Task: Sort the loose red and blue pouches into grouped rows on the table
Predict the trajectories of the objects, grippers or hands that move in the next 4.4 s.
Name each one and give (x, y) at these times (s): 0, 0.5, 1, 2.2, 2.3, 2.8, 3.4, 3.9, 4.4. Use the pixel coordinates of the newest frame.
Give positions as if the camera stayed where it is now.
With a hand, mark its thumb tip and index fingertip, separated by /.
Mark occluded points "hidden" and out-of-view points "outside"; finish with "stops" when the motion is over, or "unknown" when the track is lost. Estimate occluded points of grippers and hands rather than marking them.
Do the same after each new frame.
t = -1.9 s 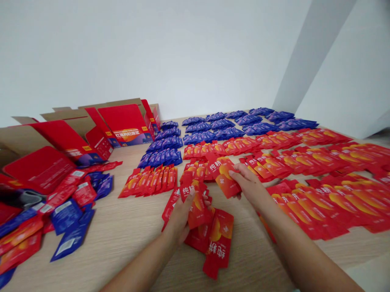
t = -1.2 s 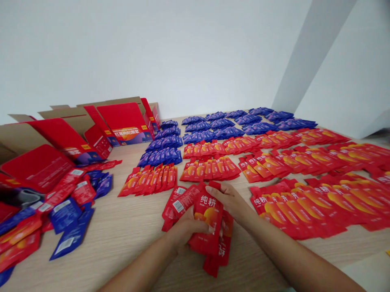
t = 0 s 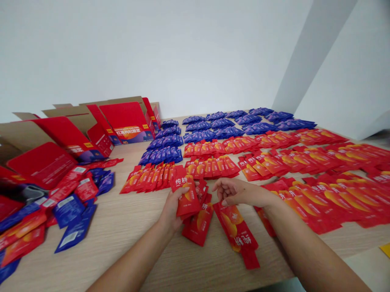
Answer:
stack of red pouches: (186, 196) (190, 199) (191, 206) (211, 221) (213, 222) (214, 224) (210, 213) (229, 204) (234, 211)
red pouch: (236, 230) (205, 197) (208, 190) (209, 215) (211, 216) (212, 219) (209, 210) (227, 198) (227, 200)
left hand: (190, 189)/(194, 184) (200, 193)/(199, 186) (193, 183)/(200, 187) (221, 233)/(217, 208) (222, 232)/(219, 209) (223, 233)/(218, 212) (222, 219)/(215, 204) (229, 226)/(232, 219) (232, 245)/(243, 223)
right hand: (224, 206)/(213, 194) (216, 176)/(220, 169) (215, 176)/(217, 179) (209, 182)/(210, 186) (211, 179)/(211, 187) (208, 183)/(214, 191) (211, 175)/(208, 185) (214, 175)/(221, 184) (227, 184)/(223, 178)

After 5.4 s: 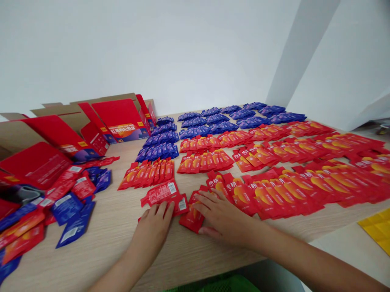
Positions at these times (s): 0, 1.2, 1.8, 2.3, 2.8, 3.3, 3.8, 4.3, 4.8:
red pouch: (195, 211) (195, 194) (192, 191) (219, 192) (214, 191) stops
red pouch: (161, 194) (155, 192) (155, 192) (157, 192) (189, 210) (195, 232) (199, 213) (197, 210) (200, 209)
red pouch: (177, 205) (141, 217) stops
red pouch: (148, 215) (118, 216) stops
left hand: (162, 218)/(174, 205) (197, 197)/(193, 190) (207, 209)/(201, 213) (167, 198)/(169, 188) (189, 222)/(202, 212) (198, 212)/(195, 220) (192, 205)/(183, 208) (177, 184)/(174, 183) (194, 212)/(204, 198)
right hand: (199, 231)/(193, 208) (202, 204)/(202, 185) (204, 199)/(211, 213) (228, 184)/(228, 170) (220, 191)/(215, 180) (203, 201)/(212, 214) (212, 197)/(208, 196) (215, 211)/(215, 216) (199, 227)/(197, 212)

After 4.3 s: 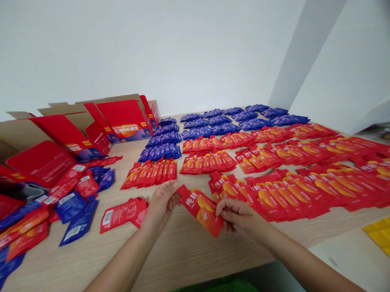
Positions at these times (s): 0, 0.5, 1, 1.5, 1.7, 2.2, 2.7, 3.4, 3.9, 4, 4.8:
red pouch: (202, 210) (203, 210) (201, 207) (207, 196) (206, 191) stops
red pouch: (141, 216) (141, 216) (141, 216) (153, 211) (181, 198) (190, 193) (183, 191) (200, 190) (197, 210) (196, 216) (192, 199)
left hand: (180, 184)/(177, 183) (197, 213)/(207, 199) (192, 208)/(192, 191) (180, 240)/(180, 211) (193, 232)/(197, 201) (180, 215)/(188, 198) (175, 200)/(183, 194) (204, 207)/(199, 213) (194, 194)/(190, 205) (196, 198)/(192, 207) (193, 196)/(191, 210)
right hand: (218, 212)/(219, 217) (202, 228)/(200, 213) (201, 228)/(195, 216) (199, 223)/(197, 207) (200, 217)/(200, 202) (200, 220)/(197, 207) (191, 203)/(194, 207) (197, 181)/(201, 185) (192, 193)/(198, 206) (192, 192)/(198, 200) (197, 185)/(195, 180)

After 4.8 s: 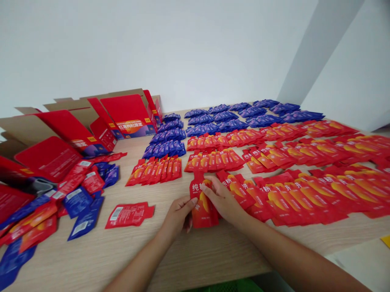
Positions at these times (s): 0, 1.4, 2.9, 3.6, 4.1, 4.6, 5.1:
stack of red pouches: (236, 191) (236, 191) (236, 191) (235, 194) (233, 193) (228, 196) (220, 202)
red pouch: (128, 215) (144, 213) (202, 176) (203, 199) (207, 197) (215, 202) (211, 204)
left hand: (199, 196)/(197, 210) (150, 225)/(159, 210) (207, 186)/(204, 184) (200, 197)/(193, 185) (200, 187)/(193, 185) (220, 197)/(214, 196) (216, 193)/(204, 181)
right hand: (203, 185)/(201, 179) (195, 213)/(192, 196) (203, 184)/(204, 183) (245, 187)/(249, 175) (235, 196)/(246, 178) (228, 195)/(233, 178) (227, 196)/(229, 177)

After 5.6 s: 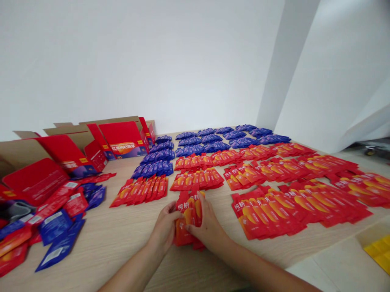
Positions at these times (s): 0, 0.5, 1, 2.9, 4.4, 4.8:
stack of red pouches: (190, 217) (183, 225) (184, 224) (193, 209) (211, 219) (212, 222)
red pouch: (185, 221) (180, 228) (183, 228) (191, 214) hidden hidden
left hand: (186, 216)/(182, 201) (181, 218)/(171, 203) (179, 219)/(171, 202) unknown
right hand: (190, 227)/(197, 193) (186, 235)/(194, 197) (187, 234)/(198, 195) (188, 223)/(194, 188) (210, 207)/(218, 192) (218, 217)/(222, 202)

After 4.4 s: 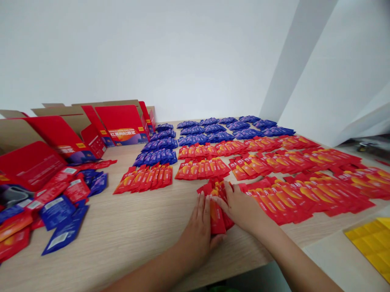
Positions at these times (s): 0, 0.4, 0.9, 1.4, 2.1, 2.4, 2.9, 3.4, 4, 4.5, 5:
stack of red pouches: (216, 207) (217, 209) (215, 209) (211, 208) (207, 213) stops
blue pouch: (99, 184) (99, 184) (99, 184) (99, 184) (99, 184) (99, 184) (99, 184) (99, 184) (101, 178) (128, 158) (173, 165)
left hand: (223, 236)/(212, 199) (221, 234)/(210, 197) (217, 239)/(210, 201) (206, 227)/(201, 197) (192, 187)/(187, 172) (193, 180)/(187, 166) (198, 178)/(193, 168) (167, 170)/(163, 162) (102, 188)/(105, 185) (127, 157)/(130, 157) (182, 166)/(183, 177)
right hand: (218, 195)/(225, 181) (226, 205)/(229, 191) (223, 206)/(226, 193) (222, 196)/(224, 183) (224, 181)/(223, 164) (220, 182)/(214, 160) (215, 177)/(211, 162) (206, 179)/(202, 165) (193, 196)/(188, 184) (170, 174)/(168, 159) (177, 155)/(179, 161)

